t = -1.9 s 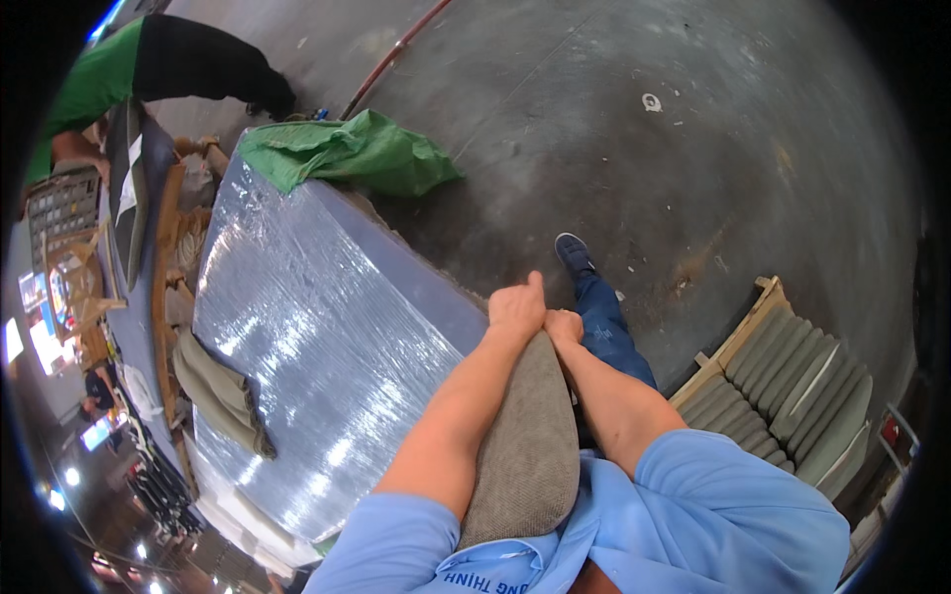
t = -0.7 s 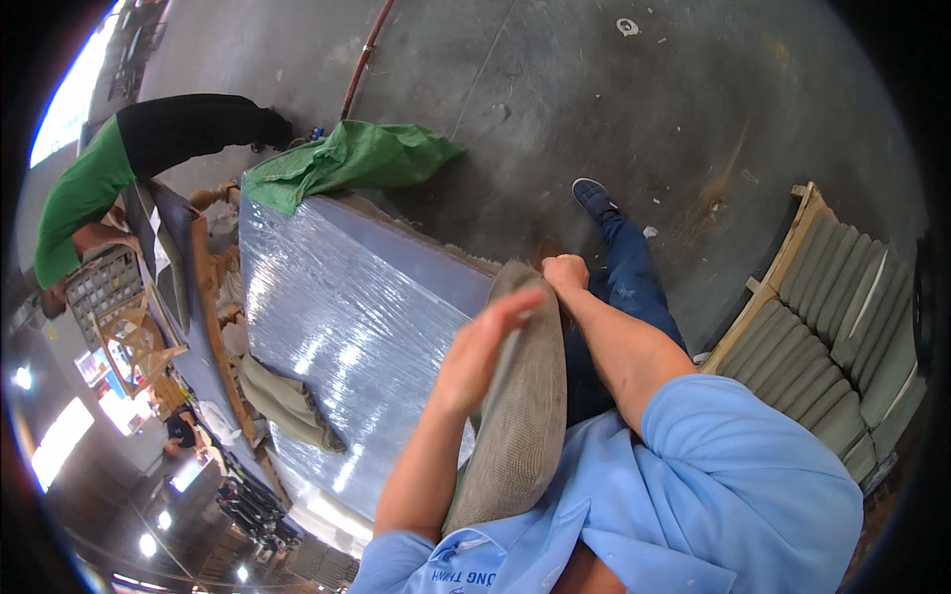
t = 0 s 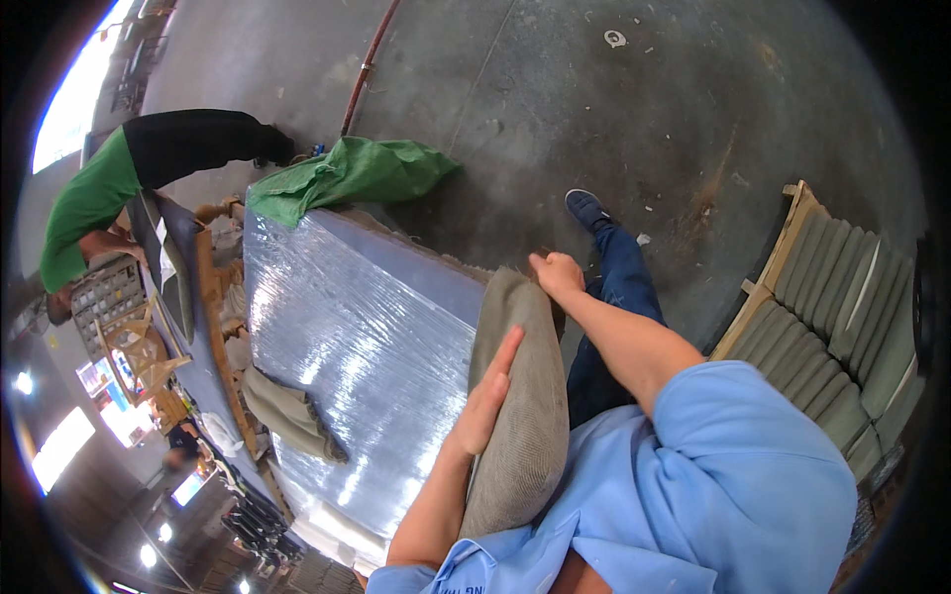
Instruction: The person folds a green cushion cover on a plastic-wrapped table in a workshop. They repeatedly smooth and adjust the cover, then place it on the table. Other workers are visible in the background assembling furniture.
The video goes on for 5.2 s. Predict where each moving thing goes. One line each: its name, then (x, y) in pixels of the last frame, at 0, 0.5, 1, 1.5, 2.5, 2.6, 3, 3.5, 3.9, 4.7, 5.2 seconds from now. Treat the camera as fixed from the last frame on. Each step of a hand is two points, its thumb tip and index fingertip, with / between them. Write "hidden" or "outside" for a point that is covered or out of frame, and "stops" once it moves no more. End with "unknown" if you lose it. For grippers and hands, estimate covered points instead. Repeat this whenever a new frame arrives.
olive-green fabric-covered cushion: (525, 404) (514, 420) (497, 421) (503, 423) (468, 457) (468, 461) (520, 430) (520, 411) (480, 364) (487, 339) (459, 350)
left hand: (503, 374)/(519, 331) (506, 374)/(509, 332) (504, 380)/(499, 333) (516, 381)/(506, 333) (518, 496)/(451, 416) (510, 507)/(455, 423) (484, 479)/(499, 458) (540, 464)/(530, 441) (559, 427)/(545, 416) (580, 339)/(575, 333) (545, 351)/(534, 365)
right hand: (532, 256)/(542, 269) (565, 448)/(504, 403) (476, 376)/(490, 397) (520, 472)/(491, 421) (453, 436)/(463, 427) (463, 426)/(476, 420) (503, 284)/(505, 328) (378, 307)/(405, 330) (330, 310)/(356, 321) (546, 373)/(545, 369) (538, 391)/(536, 383)

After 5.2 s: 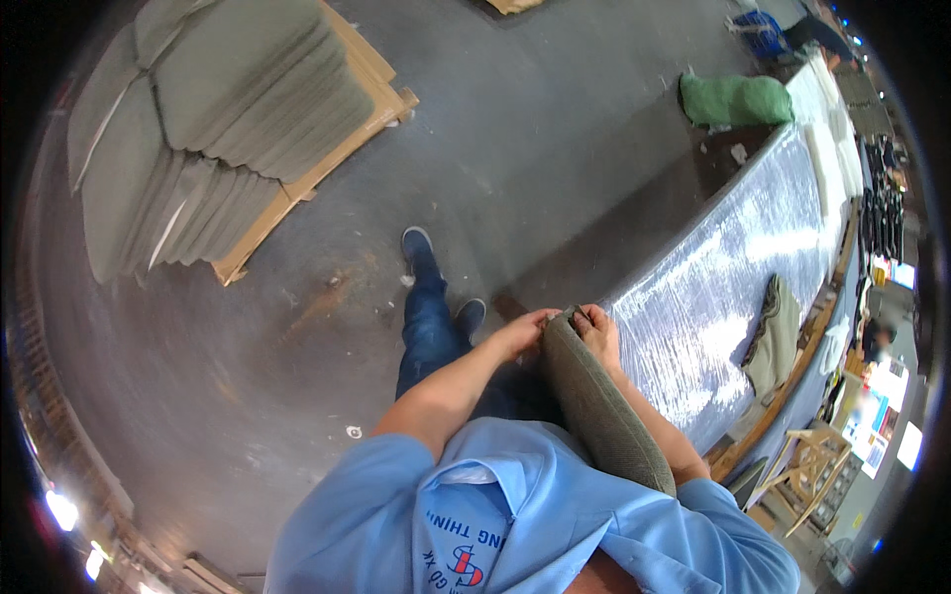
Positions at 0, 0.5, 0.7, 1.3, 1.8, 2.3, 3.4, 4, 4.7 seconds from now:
olive-green fabric-covered cushion: (602, 408) (611, 406) (616, 398) (610, 407) (610, 406) (602, 406) (593, 405) (596, 413) (671, 444)
left hand: (549, 337)/(566, 317) (533, 341)/(541, 331) (533, 332)/(540, 321) (533, 321)/(538, 325) (534, 313)/(540, 309) (532, 308)/(539, 321) (529, 285)/(530, 299) (556, 294)/(573, 318) (775, 314)/(770, 314)
right hand: (577, 312)/(574, 315) (581, 317)/(581, 320) (580, 310)/(580, 312) (548, 298)/(553, 302) (529, 296)/(554, 299) (549, 298)/(551, 292) (547, 275)/(547, 274) (558, 269)/(570, 282) (825, 283)/(787, 304)

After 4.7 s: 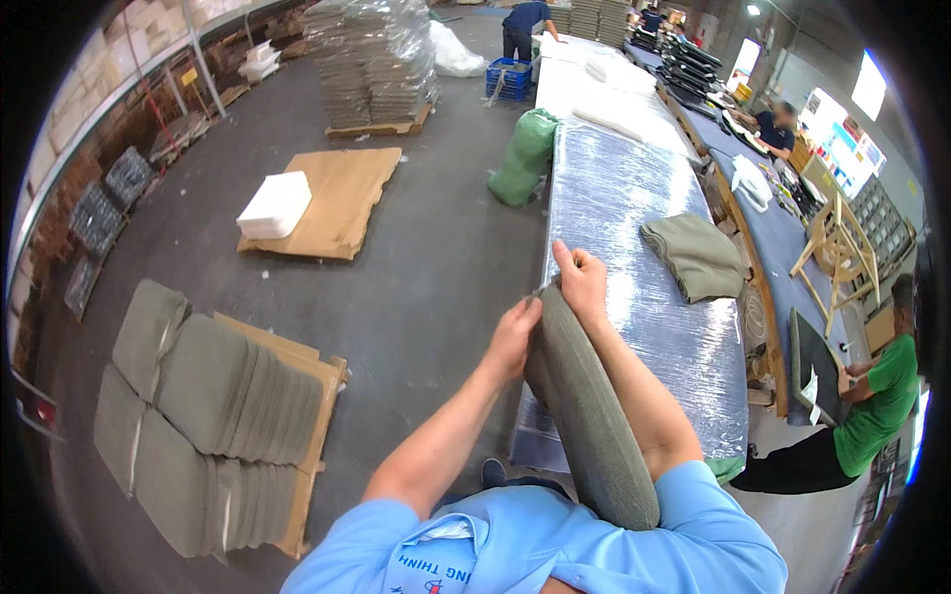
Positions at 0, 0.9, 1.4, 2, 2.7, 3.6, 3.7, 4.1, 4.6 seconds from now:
olive-green fabric-covered cushion: (590, 411) (611, 419) (615, 406) (608, 409) (617, 405) (600, 362) (603, 362) (589, 357) (609, 361)
left hand: (538, 298)/(554, 296) (562, 323)/(564, 329) (570, 328)/(572, 339) (574, 295)/(583, 316) (586, 308)/(595, 310) (636, 254)/(640, 241) (639, 259)/(645, 248) (642, 258)/(653, 251) (658, 259)/(653, 236)
right hand: (555, 242)/(563, 276) (582, 288)/(582, 318) (595, 281)/(588, 308) (593, 278)/(583, 318) (622, 337)/(605, 339) (661, 287)/(646, 284) (652, 289)/(648, 288) (627, 282)/(641, 283) (659, 280)/(668, 273)

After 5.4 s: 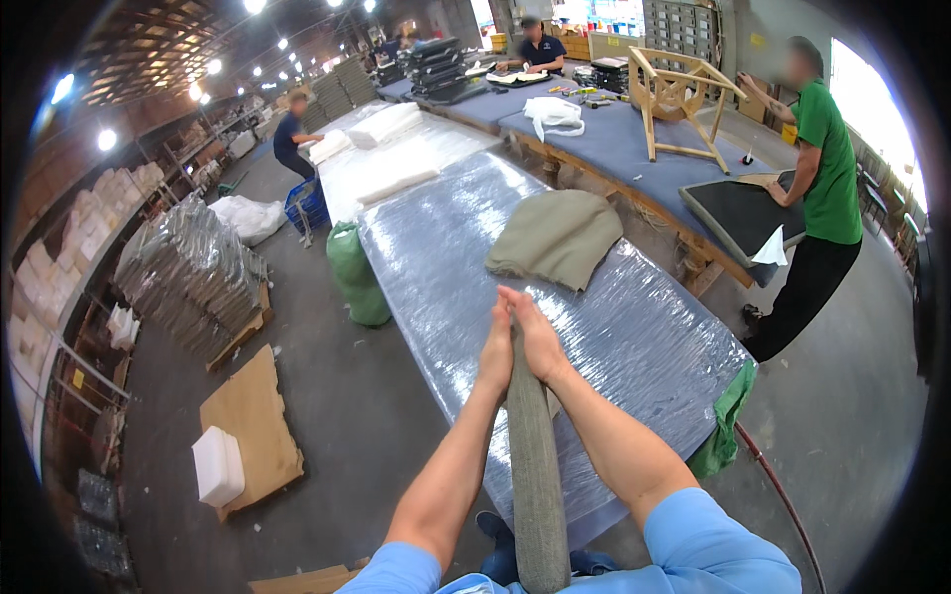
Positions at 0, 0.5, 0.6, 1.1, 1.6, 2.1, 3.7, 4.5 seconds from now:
olive-green fabric-covered cushion: (533, 445) (524, 464) (531, 461) (529, 465) (533, 475) (543, 460) (521, 474) (511, 463)
left hand: (496, 304)/(504, 291) (470, 307)/(480, 295) (463, 319)/(477, 306) (493, 346)/(486, 321) (486, 374)/(487, 350) (513, 381)/(505, 349) (525, 495)/(500, 436) (550, 554)/(520, 497)
right hand: (527, 291)/(501, 289) (526, 304)/(498, 289) (531, 312)/(508, 296) (527, 341)/(510, 301) (528, 349)/(510, 312) (555, 334)/(526, 310) (550, 477)/(531, 418) (572, 550)/(554, 476)

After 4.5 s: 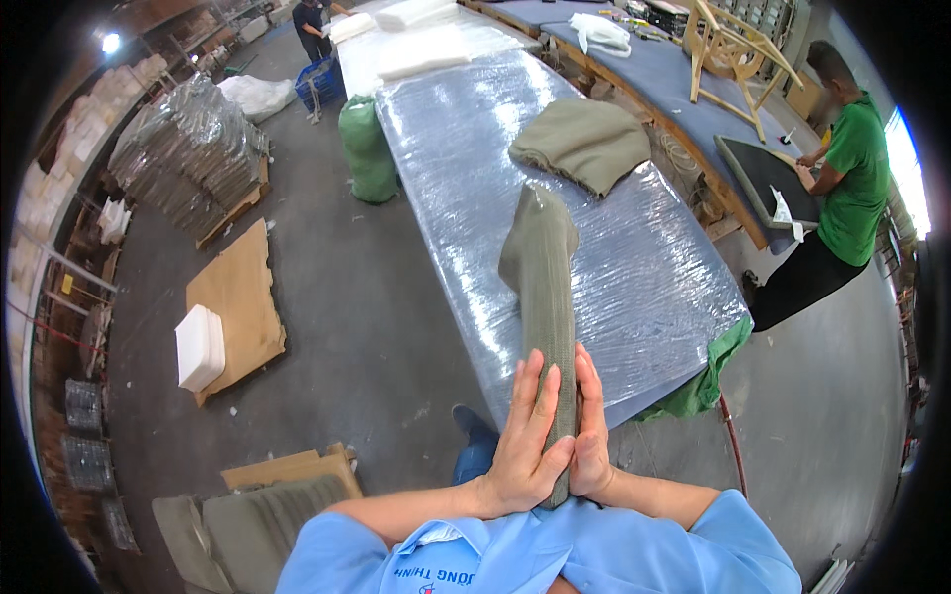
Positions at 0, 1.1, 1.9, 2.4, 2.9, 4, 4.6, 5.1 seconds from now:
left hand: (567, 438)/(550, 366) (549, 212)/(539, 190) (543, 153)/(549, 153) (523, 155)/(519, 153) (559, 166)/(549, 156) (547, 179)/(548, 178) (560, 206)/(542, 185) (560, 230)/(539, 203)
right hand: (596, 435)/(583, 353) (605, 205)/(575, 179) (579, 138)/(551, 129) (548, 148)/(541, 131) (577, 159)/(563, 138) (585, 172)/(570, 156) (593, 198)/(579, 170) (582, 218)/(571, 193)

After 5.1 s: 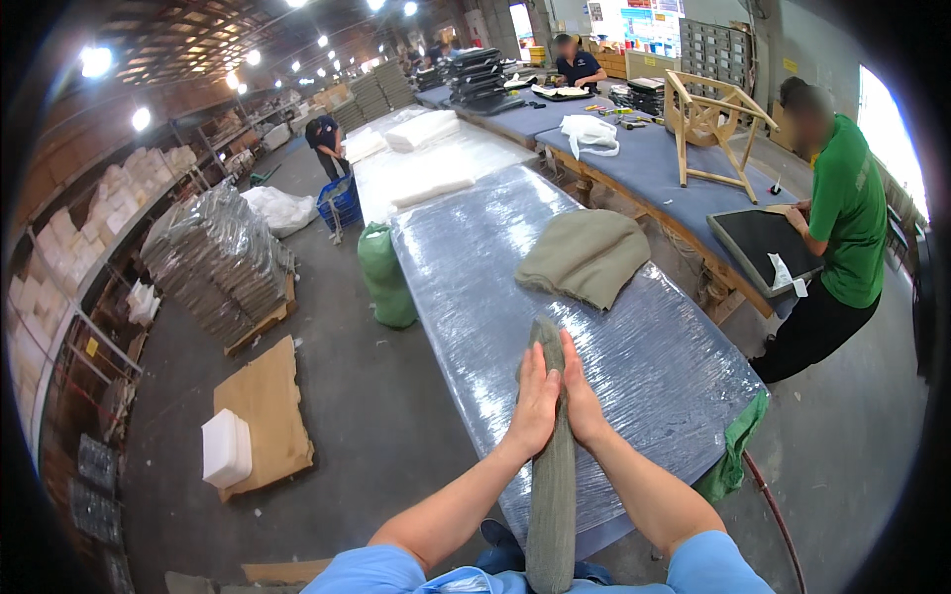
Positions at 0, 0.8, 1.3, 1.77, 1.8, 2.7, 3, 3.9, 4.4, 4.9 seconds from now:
olive-green fabric-covered cushion: (554, 453) (553, 451) (553, 450) (550, 451) (549, 452) (557, 458) (575, 452) stops
left hand: (555, 368)/(536, 342) (560, 425)/(535, 379) (513, 324)/(522, 321) (513, 303)/(541, 333) (512, 303)/(541, 333) (531, 318)/(549, 335) (552, 346)/(561, 332) (570, 284)/(554, 314) (535, 286)/(564, 324) (546, 299)/(572, 330)
right hand: (573, 356)/(565, 328) (581, 406)/(569, 363) (577, 308)/(562, 300) (545, 285)/(550, 319) (543, 285)/(551, 320) (537, 286)/(551, 308) (563, 280)/(570, 308) (569, 321)/(570, 344) (577, 295)/(573, 307) (568, 269)/(574, 298)

